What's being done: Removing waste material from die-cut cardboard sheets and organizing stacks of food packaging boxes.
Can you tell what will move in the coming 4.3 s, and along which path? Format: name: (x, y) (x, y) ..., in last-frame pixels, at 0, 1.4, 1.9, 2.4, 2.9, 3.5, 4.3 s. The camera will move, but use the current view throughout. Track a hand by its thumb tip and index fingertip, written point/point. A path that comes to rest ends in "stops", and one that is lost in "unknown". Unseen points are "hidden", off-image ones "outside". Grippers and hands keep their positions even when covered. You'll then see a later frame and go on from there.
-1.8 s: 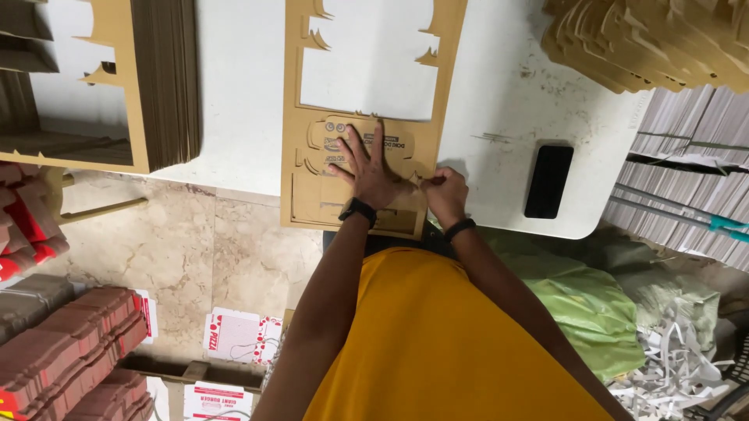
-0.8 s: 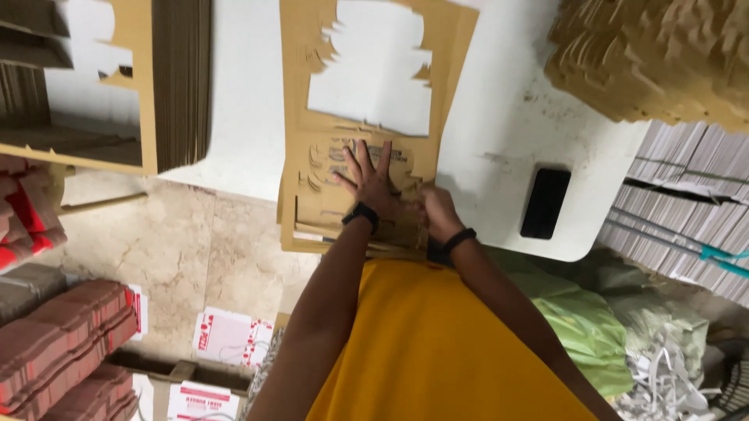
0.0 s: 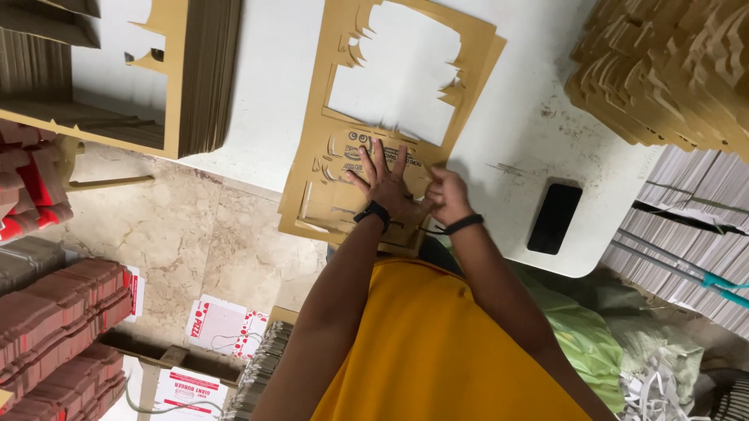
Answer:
bunch of brown die-cut cardboard waste frames: (384, 131) (385, 110) (371, 108) (361, 127) (396, 149) (435, 171) (473, 168)
left hand: (417, 208)/(403, 143) (350, 127)/(351, 88) (326, 103)/(315, 67) (301, 107)/(290, 68) (305, 142)/(288, 105) (349, 112)/(351, 36) (401, 170)/(406, 83)
right hand: (433, 165)/(429, 176) (416, 157)/(422, 151) (423, 171)/(425, 175) (434, 192)/(440, 191) (490, 218)/(495, 215) (532, 242)/(530, 241) (561, 262)/(560, 248)

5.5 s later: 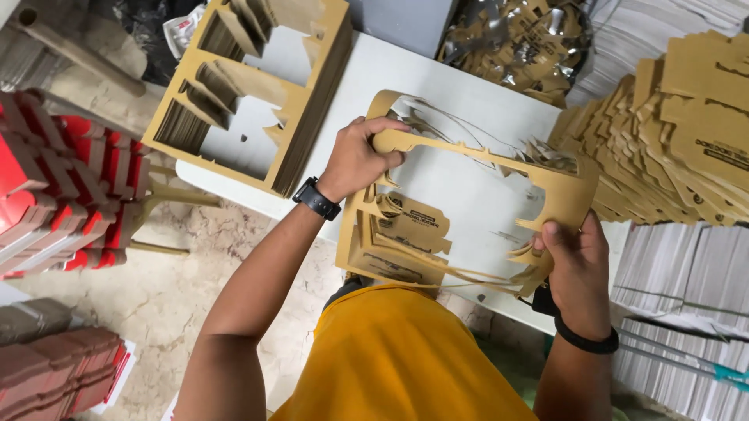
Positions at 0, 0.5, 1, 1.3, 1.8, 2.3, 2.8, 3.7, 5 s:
bunch of brown die-cut cardboard waste frames: (468, 170) (463, 167) (454, 186) (467, 183) (401, 221) (333, 232) (339, 217) (394, 183) (334, 227)
left hand: (405, 156)/(411, 124) (388, 162)/(397, 134) (415, 181)/(427, 142) (435, 174)/(431, 141) (392, 173)/(393, 162) (339, 187)/(333, 175) (347, 173)/(334, 160) (389, 146)/(373, 127) (276, 242)/(263, 213)
right hand: (550, 220)/(554, 211) (548, 205)/(548, 183) (424, 266)/(426, 245) (429, 249)/(430, 244) (414, 246)/(406, 244) (343, 266)/(346, 250) (328, 251)/(344, 248) (386, 239)/(394, 197) (397, 225)/(405, 200)

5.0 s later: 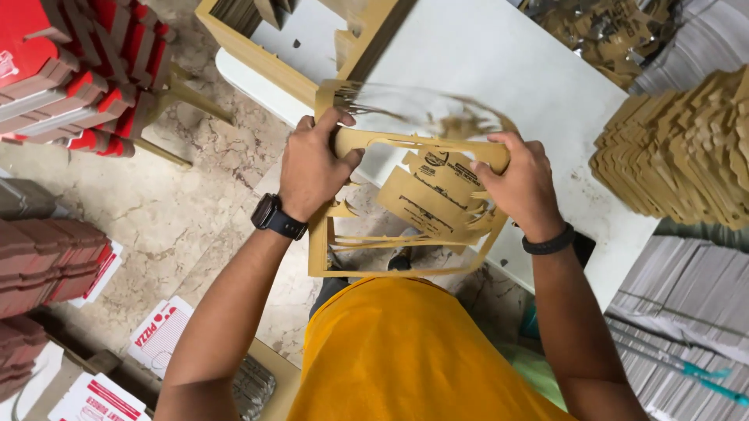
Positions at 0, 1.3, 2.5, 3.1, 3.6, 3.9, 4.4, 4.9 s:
bunch of brown die-cut cardboard waste frames: (415, 152) (544, 106) (566, 117) (628, 138) (552, 83) (571, 97) (597, 106) (608, 78)
left hand: (354, 154)/(349, 119) (456, 107)/(447, 85) (444, 120)/(455, 88) (400, 150)/(399, 126) (437, 158)/(431, 137) (405, 159)/(419, 120) (452, 197)/(476, 163) (462, 170)/(435, 146)
right hand: (479, 165)/(492, 142) (666, 62)/(699, 2) (694, 64)/outside (746, 119)/(720, 74) outside outside/(709, 172) outside outside

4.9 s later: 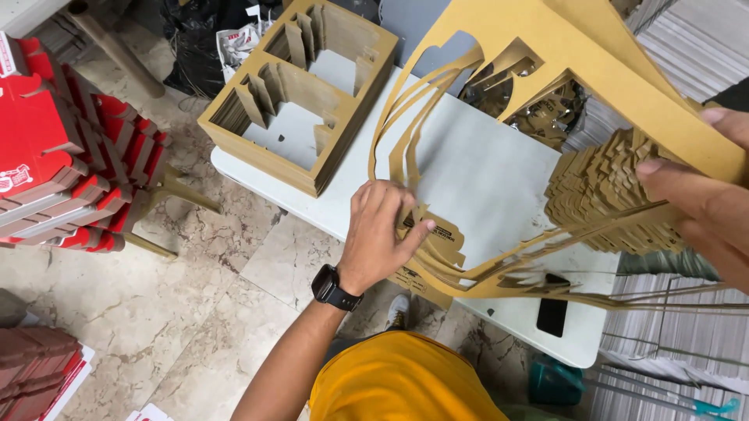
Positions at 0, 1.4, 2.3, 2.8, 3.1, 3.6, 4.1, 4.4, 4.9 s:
bunch of brown die-cut cardboard waste frames: (521, 146) (354, 217) (261, 235) outside (16, 261) (43, 320) (62, 289) (79, 264) (111, 276)
left hand: (431, 224)/(407, 208) (293, 236)/(284, 216) (189, 230)/(192, 207) outside/(32, 218) outside outside outside outside outside/(42, 295)
right hand: (700, 235)/(640, 181) (420, 221)/(431, 198) (339, 272)/(358, 238) (315, 250)/(324, 209) (287, 179)/(300, 121) (301, 163)/(328, 138) (319, 158)/(320, 79) (292, 105)/(306, 94) (293, 116)/(291, 112)

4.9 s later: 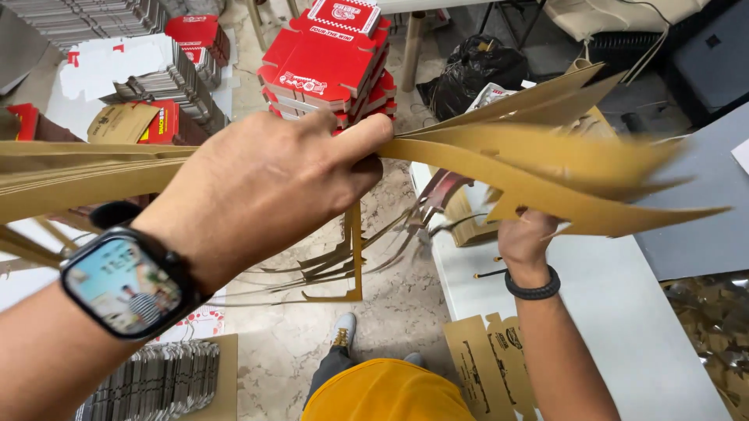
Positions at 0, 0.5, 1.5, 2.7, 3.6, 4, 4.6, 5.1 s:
bunch of brown die-cut cardboard waste frames: (351, 187) (322, 175) (351, 222) (350, 193) (548, 110) outside outside outside
left hand: (330, 166)/(345, 174) (289, 130)/(304, 133) (301, 197)/(296, 180) (308, 176)/(313, 152) (522, 61)/(542, 53) outside unknown
right hand: (526, 185)/(527, 181) (507, 210)/(536, 198) (408, 246)/(419, 238) (408, 226)/(425, 212) (566, 171)/(599, 174) (545, 125)/(606, 112) outside/(674, 23) (657, 62)/(670, 49)

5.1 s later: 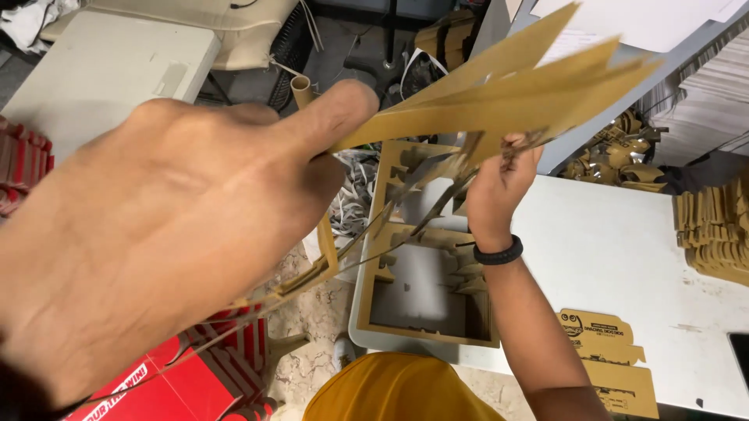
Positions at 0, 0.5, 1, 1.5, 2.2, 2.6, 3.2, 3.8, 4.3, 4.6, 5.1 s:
bunch of brown die-cut cardboard waste frames: (328, 205) (316, 189) (321, 197) (325, 156) (433, 217) (459, 202) (467, 190) (431, 239) (429, 241) (429, 238) (431, 235)
left hand: (192, 180)/(223, 187) (244, 151)/(246, 168) (252, 152)/(256, 156) (290, 141)/(292, 137) (371, 204)/(367, 181) (402, 207)/(389, 186) (413, 197)/(404, 178) (394, 242)/(391, 230) (454, 313)/(452, 301) (474, 358)/(468, 343) (487, 334)/(491, 328)
right hand: (498, 160)/(503, 150) (519, 157)/(504, 162) (488, 195)/(535, 151) (388, 235)/(425, 183) (503, 234)/(515, 213) (530, 232)/(546, 207) (535, 215)/(549, 192) (475, 257)/(477, 242) (467, 254)/(481, 241) stops

